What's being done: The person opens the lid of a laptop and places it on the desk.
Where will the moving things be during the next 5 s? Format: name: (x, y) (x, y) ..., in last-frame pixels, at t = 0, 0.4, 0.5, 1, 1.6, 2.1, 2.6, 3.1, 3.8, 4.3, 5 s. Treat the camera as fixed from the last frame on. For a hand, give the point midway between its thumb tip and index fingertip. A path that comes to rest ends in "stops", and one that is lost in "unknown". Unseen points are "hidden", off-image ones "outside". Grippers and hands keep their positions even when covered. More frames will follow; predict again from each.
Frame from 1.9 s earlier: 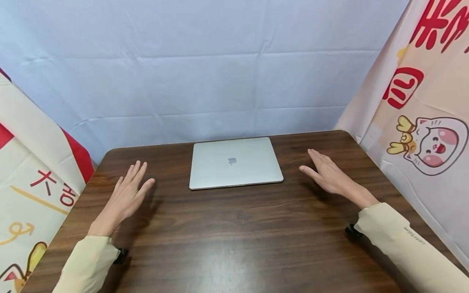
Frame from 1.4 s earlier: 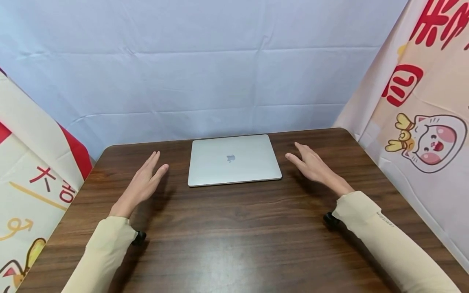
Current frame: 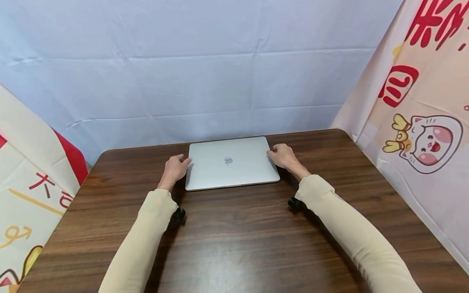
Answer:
silver laptop: (231, 163) (231, 164) (231, 164) (231, 164) (231, 162) (230, 162) (229, 162) (229, 165) (228, 178) (230, 189) (233, 203)
left hand: (192, 156) (195, 158) (195, 158) (195, 158) (194, 157) (193, 158) (191, 157) (187, 160) (183, 171) (184, 182) (186, 195)
right hand: (275, 149) (276, 155) (276, 155) (276, 155) (276, 154) (278, 153) (275, 149) (278, 151) (280, 161) (283, 170) (286, 184)

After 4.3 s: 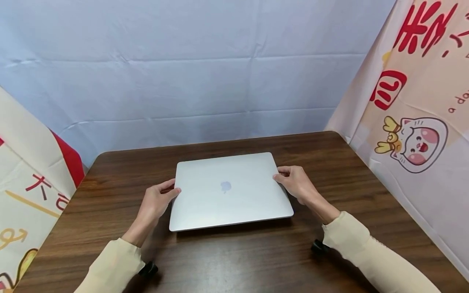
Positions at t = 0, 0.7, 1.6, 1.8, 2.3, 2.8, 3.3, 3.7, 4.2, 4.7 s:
silver laptop: (229, 190) (232, 204) (233, 212) (233, 214) stops
left hand: (183, 184) (186, 197) (188, 204) (188, 205) (187, 208) stops
right hand: (281, 171) (284, 184) (285, 193) (284, 195) (287, 200) (287, 200) (287, 200) (287, 200) (287, 201) (283, 204)

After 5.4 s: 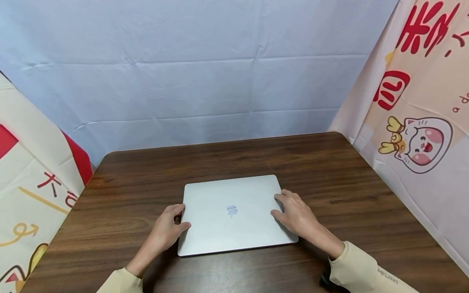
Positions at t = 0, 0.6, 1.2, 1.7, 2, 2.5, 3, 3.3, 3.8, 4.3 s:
right hand: (280, 204) (269, 219) (254, 236) (245, 244) (246, 242) (245, 242) (247, 245) stops

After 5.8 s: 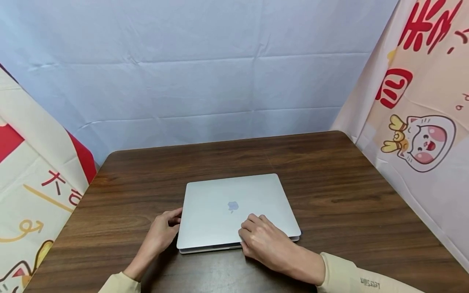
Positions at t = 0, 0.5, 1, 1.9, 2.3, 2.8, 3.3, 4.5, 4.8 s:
right hand: (250, 240) (248, 236) (246, 229) (245, 217) (245, 212) (244, 204) (242, 190) (241, 170) (241, 165)

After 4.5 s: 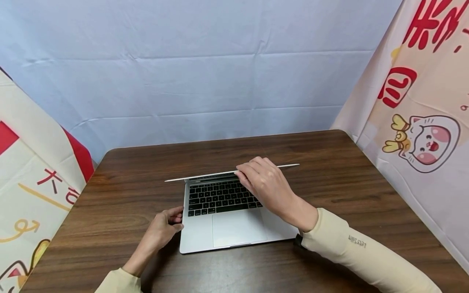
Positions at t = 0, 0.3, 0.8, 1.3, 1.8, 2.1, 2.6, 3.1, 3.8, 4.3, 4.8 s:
silver laptop: (234, 206) (234, 204) (234, 201) (234, 199) (234, 197) (235, 196) (234, 194) stops
right hand: (242, 171) (241, 165) (241, 160) (240, 157) (239, 151) (239, 149) (237, 143) (236, 137) (236, 132) (235, 128) (234, 127)

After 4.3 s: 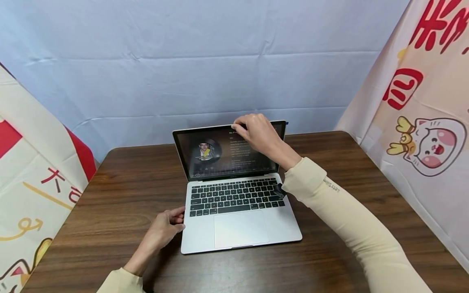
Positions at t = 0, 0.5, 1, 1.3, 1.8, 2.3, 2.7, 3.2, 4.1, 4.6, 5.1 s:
right hand: (237, 127) (237, 126) (237, 124) (238, 123) (238, 122) (238, 120) (238, 120) (239, 119) (254, 118) (266, 115) (266, 115)

